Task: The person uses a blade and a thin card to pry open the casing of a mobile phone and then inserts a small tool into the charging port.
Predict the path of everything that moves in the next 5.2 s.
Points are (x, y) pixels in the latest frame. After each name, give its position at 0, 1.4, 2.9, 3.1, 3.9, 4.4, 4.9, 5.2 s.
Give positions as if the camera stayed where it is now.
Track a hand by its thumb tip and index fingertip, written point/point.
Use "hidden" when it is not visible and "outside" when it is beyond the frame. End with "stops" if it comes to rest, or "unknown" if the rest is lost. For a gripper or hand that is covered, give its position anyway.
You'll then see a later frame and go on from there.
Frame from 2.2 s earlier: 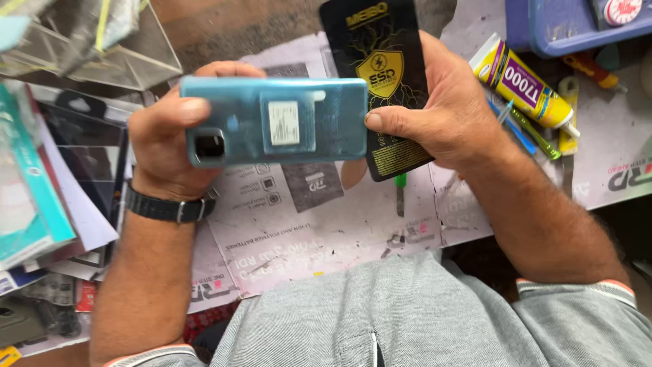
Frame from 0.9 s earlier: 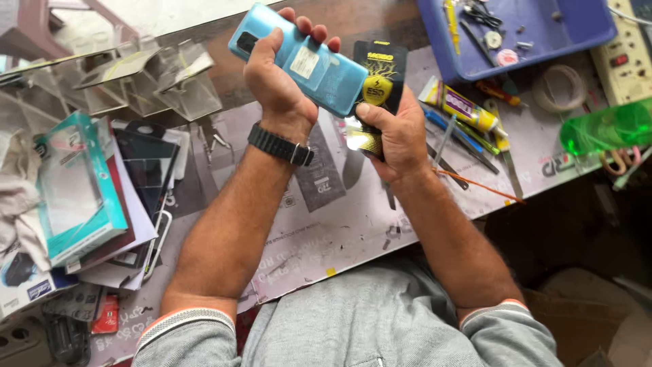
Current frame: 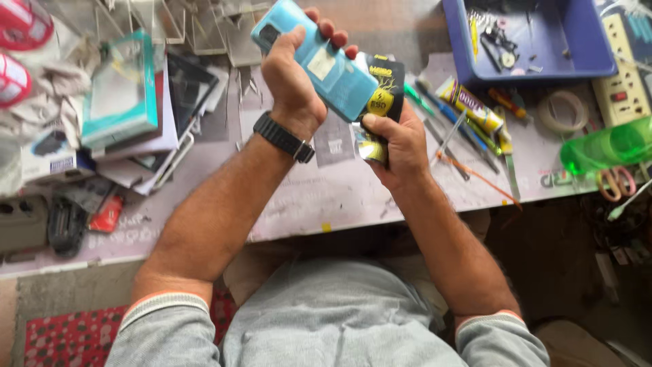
light blue smartphone: (314, 60) (295, 45) (307, 48) (301, 45) (298, 44) stops
black and yellow thin card: (380, 107) (368, 94) (376, 106) (374, 107) (373, 109) (373, 111) (370, 120) (371, 117)
left hand: (300, 30)/(314, 14) (277, 20)/(291, 5) (290, 24)/(305, 0) (283, 22)/(300, 2) (280, 21)/(295, 6) (278, 20)/(295, 4) (277, 25)/(289, 4) (279, 27)/(291, 6)
right hand: (367, 116)/(369, 86) (361, 108)/(358, 85) (369, 96)/(366, 86) (366, 102)/(360, 90) (364, 105)/(360, 95) stops

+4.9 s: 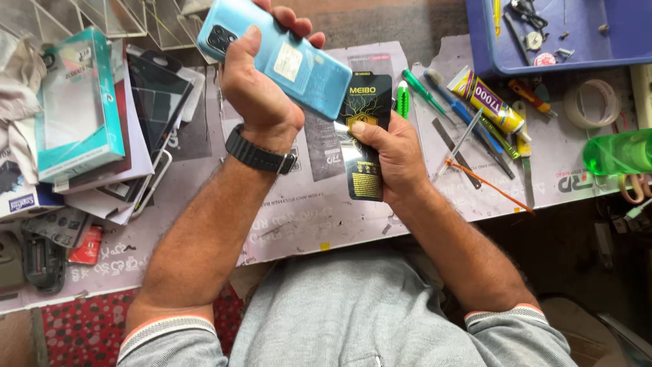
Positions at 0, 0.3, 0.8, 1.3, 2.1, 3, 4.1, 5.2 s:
light blue smartphone: (276, 57) (277, 57) (275, 58) (289, 66) (294, 70) (295, 73) (284, 66) (285, 71)
left hand: (253, 32)/(266, 6) (254, 34)/(267, 8) (254, 33)/(267, 7) (272, 43)/(287, 14) (278, 48)/(293, 26) (278, 49)/(302, 34) (265, 47)/(280, 20) (267, 51)/(284, 28)

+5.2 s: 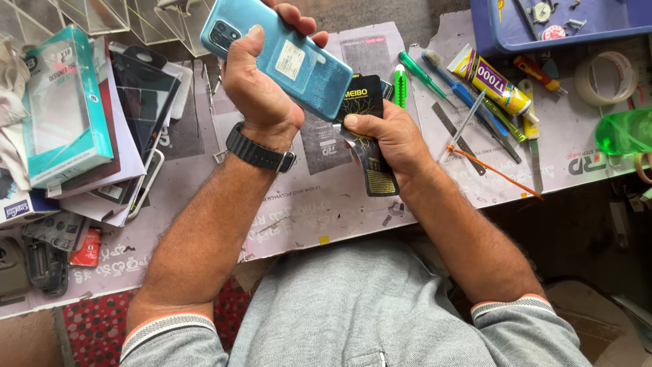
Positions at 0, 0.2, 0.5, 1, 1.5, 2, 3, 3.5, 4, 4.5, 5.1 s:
light blue smartphone: (277, 55) (284, 58) (284, 59) (285, 62) (288, 64) (294, 62) (299, 71) (314, 91) (315, 93) stops
black and yellow thin card: (367, 133) (371, 141) (369, 139) (368, 140) (370, 144) (373, 141) (373, 148) stops
small green screwdriver: (424, 77) (424, 77) (424, 77) (424, 77) (424, 77) (424, 77) (420, 80) (393, 186) (380, 192) stops
left hand: (256, 34)/(273, 6) (261, 32)/(288, 14) (261, 33)/(288, 14) (262, 34)/(290, 15) (268, 39)/(298, 22) (274, 36)/(302, 19) (283, 45)/(303, 28) (288, 56)/(319, 51) (289, 57)/(322, 52) stops
right hand: (349, 116)/(348, 107) (345, 130)/(342, 110) (344, 127)/(342, 103) (345, 124)/(349, 101) (350, 122)/(349, 116) (354, 124)/(351, 116) (431, 86)/(428, 72) (376, 177)/(393, 169) (364, 182)/(375, 179) (365, 187)/(370, 181) (364, 191)/(366, 187)

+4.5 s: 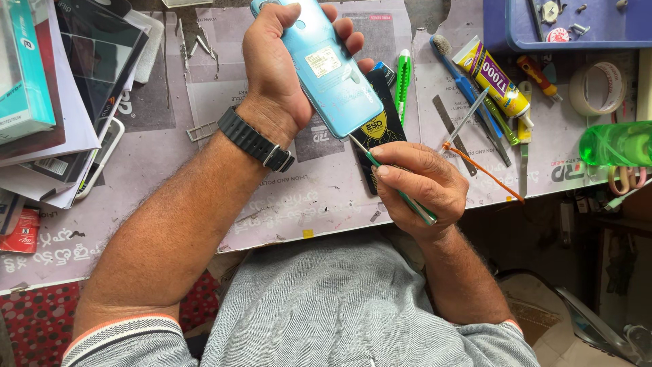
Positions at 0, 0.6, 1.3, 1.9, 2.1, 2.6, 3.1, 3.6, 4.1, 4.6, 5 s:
light blue smartphone: (318, 60) (323, 63) (339, 71) (333, 65) (334, 65) (328, 58) (328, 63) (338, 71) (339, 74) stops
small green screwdriver: (396, 183) (394, 185) (381, 194) (381, 191) (381, 191) (392, 179) (385, 171) (374, 173) (369, 173) stops
left hand: (294, 8)/(330, 10) (298, 5)/(336, 13) (319, 11)/(362, 32) (310, 12)/(351, 19) (312, 11)/(352, 18) (294, 7)/(331, 14) (297, 17)/(338, 24) (315, 21)/(352, 33) (317, 24)/(355, 38) (318, 25)/(357, 42) (320, 24)/(358, 43)
right hand: (373, 173)/(383, 169) (371, 178)/(377, 174) (360, 183)/(364, 181) (355, 177)/(363, 180) (356, 175)/(364, 179) (382, 198)/(384, 162) (380, 177)/(369, 144) (361, 163)/(356, 151) (356, 162)/(348, 154) stops

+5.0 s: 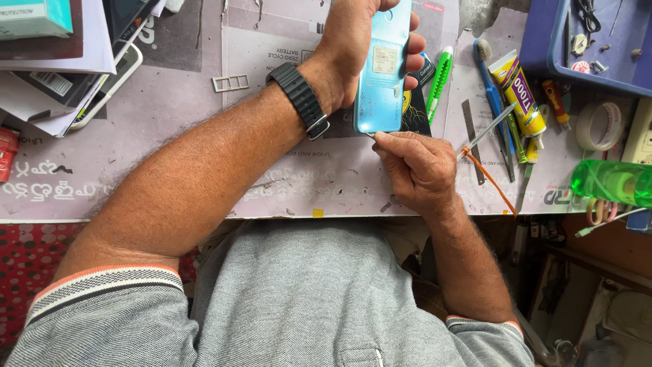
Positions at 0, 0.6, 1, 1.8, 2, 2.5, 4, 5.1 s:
light blue smartphone: (385, 53) (382, 54) (383, 54) (382, 51) (383, 51) (383, 48) (387, 43) (380, 29)
left hand: outside/(412, 23) outside/(411, 24) outside/(412, 22) outside/(409, 17) outside/(409, 17) outside/(411, 16) outside/(413, 10) outside
right hand: (378, 145)/(377, 137) (374, 145)/(376, 138) (374, 147)/(377, 138) (375, 147)/(376, 140) (374, 143)/(379, 135) (375, 147)/(376, 138) (383, 146)/(381, 137) (436, 165)/(448, 142)

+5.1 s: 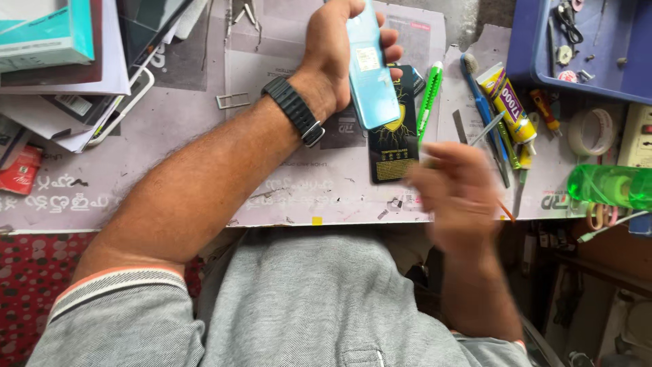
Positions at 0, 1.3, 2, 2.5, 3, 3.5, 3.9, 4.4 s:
light blue smartphone: (367, 53) (364, 59) (363, 60) (366, 64) (360, 67) (380, 51) (350, 82) (326, 105)
small green screwdriver: hidden (399, 168) (396, 170) (387, 171) (372, 173) (403, 171) (404, 160) hidden
left hand: (358, 4)/(383, 17) (345, 2)/(385, 24) (342, 5)/(387, 32) (350, 8)/(381, 28) (342, 17)/(375, 32) outside/(379, 6) (318, 63)/(331, 36) (332, 134)/(345, 57)
right hand: (424, 172)/(433, 151) (386, 160)/(388, 148) (382, 161)/(383, 147) (374, 159)/(375, 143) (364, 163)/(365, 148) (402, 144)/(400, 133) (401, 135)/(398, 124) (403, 119)/(400, 103)

